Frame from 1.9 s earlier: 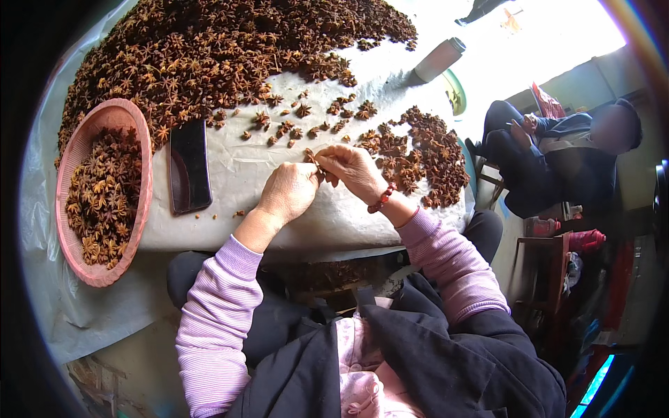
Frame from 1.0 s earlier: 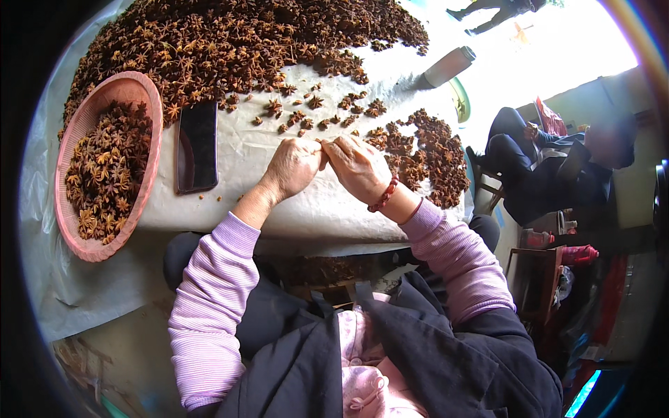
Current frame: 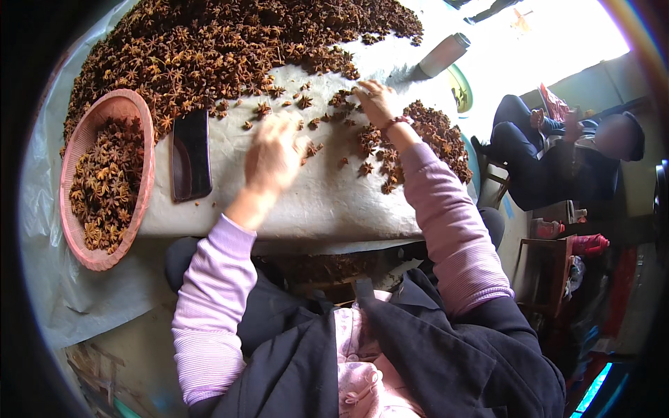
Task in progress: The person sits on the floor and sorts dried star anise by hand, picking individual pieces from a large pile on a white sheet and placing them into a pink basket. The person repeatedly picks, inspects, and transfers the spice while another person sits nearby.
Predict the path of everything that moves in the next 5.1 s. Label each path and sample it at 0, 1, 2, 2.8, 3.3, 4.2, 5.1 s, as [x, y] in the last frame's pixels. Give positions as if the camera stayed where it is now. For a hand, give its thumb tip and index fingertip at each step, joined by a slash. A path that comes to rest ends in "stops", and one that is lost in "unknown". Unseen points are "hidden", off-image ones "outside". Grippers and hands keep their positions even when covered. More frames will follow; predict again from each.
small heap of star anise: [328, 61] [328, 61] [309, 77] [321, 90] stops
left hand: [304, 137]/[300, 115] [288, 137]/[295, 129] [281, 144]/[281, 121] [265, 138]/[258, 126] [300, 149]/[293, 154] [304, 138]/[302, 135] [336, 147]/[336, 144]
right hand: [355, 93]/[356, 85] [391, 130]/[389, 121] [308, 124]/[297, 98] [263, 109]/[266, 111] [316, 178]/[314, 177] [367, 90]/[369, 90] [387, 146]/[386, 145]

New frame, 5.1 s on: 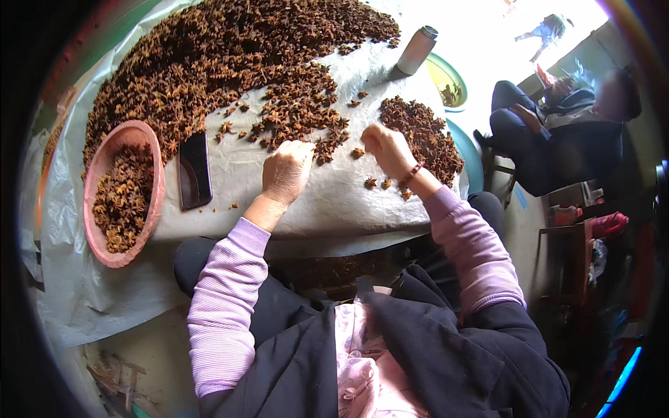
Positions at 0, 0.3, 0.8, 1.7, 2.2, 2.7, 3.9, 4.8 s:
left hand: [311, 152]/[312, 149] [312, 142]/[314, 142] [343, 161]/[343, 156] [320, 135]/[315, 138] [346, 193]/[346, 191] [331, 134]/[331, 130] [315, 146]/[316, 147] [307, 178]/[306, 168]
right hand: [362, 144]/[362, 143] [372, 212]/[366, 210] [361, 165]/[360, 159] [361, 205]/[354, 206] [364, 163]/[354, 160] [376, 153]/[374, 143] [368, 175]/[365, 171] [352, 206]/[345, 197]

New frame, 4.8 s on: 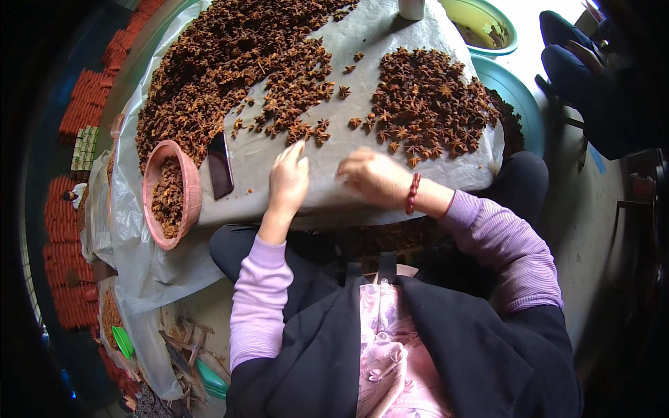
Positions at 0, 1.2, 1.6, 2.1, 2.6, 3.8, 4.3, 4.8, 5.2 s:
star anise pod: hidden hidden hidden hidden hidden hidden [322, 148] [336, 157] [355, 144]
left hand: [308, 157]/[308, 147] [338, 126]/[335, 129] [359, 183]/[361, 184] [337, 127]/[345, 115] [349, 113]/[356, 115] [337, 168]/[335, 167] [325, 171]/[323, 162] [336, 155]/[342, 152] [352, 145]/[364, 147]
right hand: [352, 180]/[345, 172] [369, 132]/[362, 123] [358, 162]/[360, 161] [386, 112]/[386, 111] [370, 115]/[372, 115] [348, 166]/[339, 152] [364, 142]/[353, 135] [342, 160]/[344, 155] [359, 142]/[361, 141]

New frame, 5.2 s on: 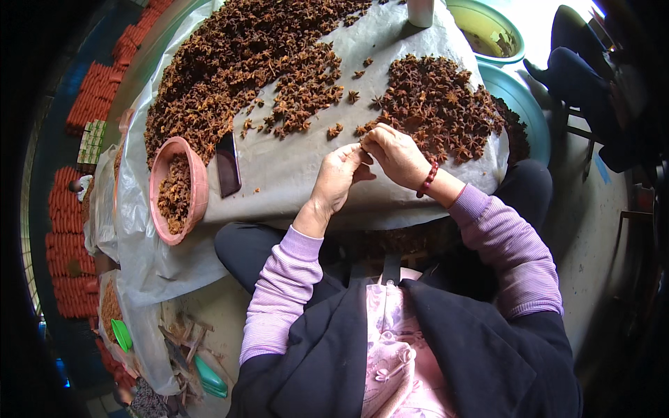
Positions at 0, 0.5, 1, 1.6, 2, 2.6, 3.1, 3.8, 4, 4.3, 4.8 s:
left hand: [360, 149]/[371, 151] [353, 124]/[352, 124] [328, 125]/[329, 130] [390, 224]/[393, 226] [321, 108]/[318, 105] [310, 112]/[307, 115] [355, 169]/[360, 165] [319, 136]/[321, 128] [320, 125]/[325, 119] [340, 128]/[344, 125] [376, 201]/[375, 196]
right hand: [366, 146]/[368, 145] [364, 174]/[365, 171] [357, 172]/[352, 164] [371, 134]/[366, 130] [377, 135]/[374, 134] [372, 142]/[369, 141] [379, 136]/[376, 135] [375, 146]/[371, 146] [373, 145]/[369, 145] [362, 138]/[353, 128] [373, 151]/[367, 133]

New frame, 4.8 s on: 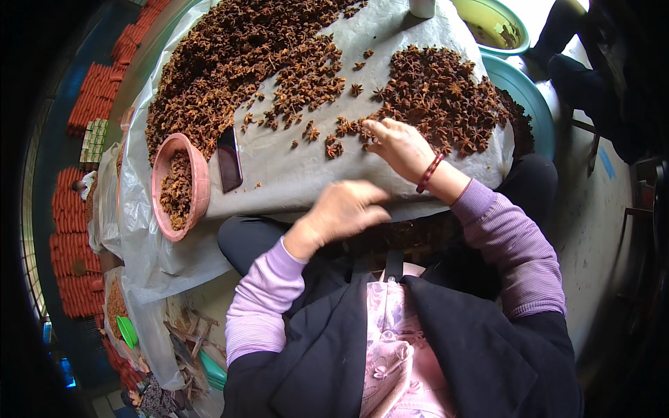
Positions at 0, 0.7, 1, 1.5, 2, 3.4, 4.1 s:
left hand: [375, 197]/[374, 192] [353, 153]/[352, 152] [373, 188]/[368, 181] [343, 127]/[347, 128] [378, 198]/[373, 194] [314, 125]/[319, 120] [321, 129]/[322, 133]
right hand: [371, 146]/[365, 128] [356, 156]/[351, 153] [380, 123]/[377, 115] [355, 131]/[351, 125] [366, 161]/[363, 153] [349, 131]/[349, 125] [334, 126]/[333, 120]

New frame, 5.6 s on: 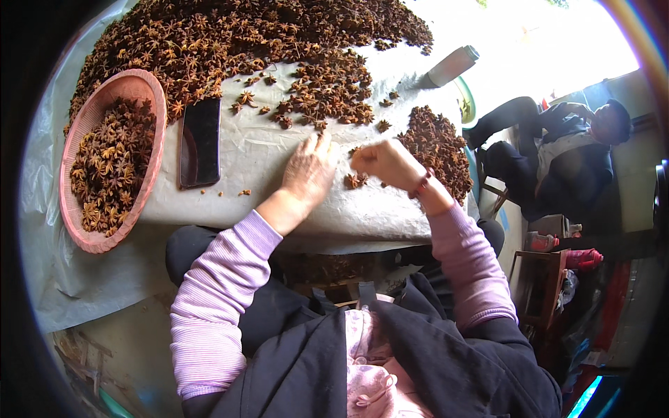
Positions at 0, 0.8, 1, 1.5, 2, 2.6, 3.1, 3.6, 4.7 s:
left hand: [325, 156]/[330, 146] [312, 133]/[315, 129] [300, 127]/[303, 124] [312, 139]/[311, 139] [370, 264]/[372, 257] [358, 243]/[362, 240] [305, 143]/[306, 142] [321, 164]/[332, 154] [325, 136]/[327, 129]
right hand: [352, 168]/[351, 168] [348, 122]/[348, 128] [351, 157]/[349, 165] [338, 115]/[331, 107] [352, 143]/[346, 140] [320, 114]/[322, 119] [359, 204]/[353, 201] [372, 147]/[368, 144] [329, 129]/[329, 129]

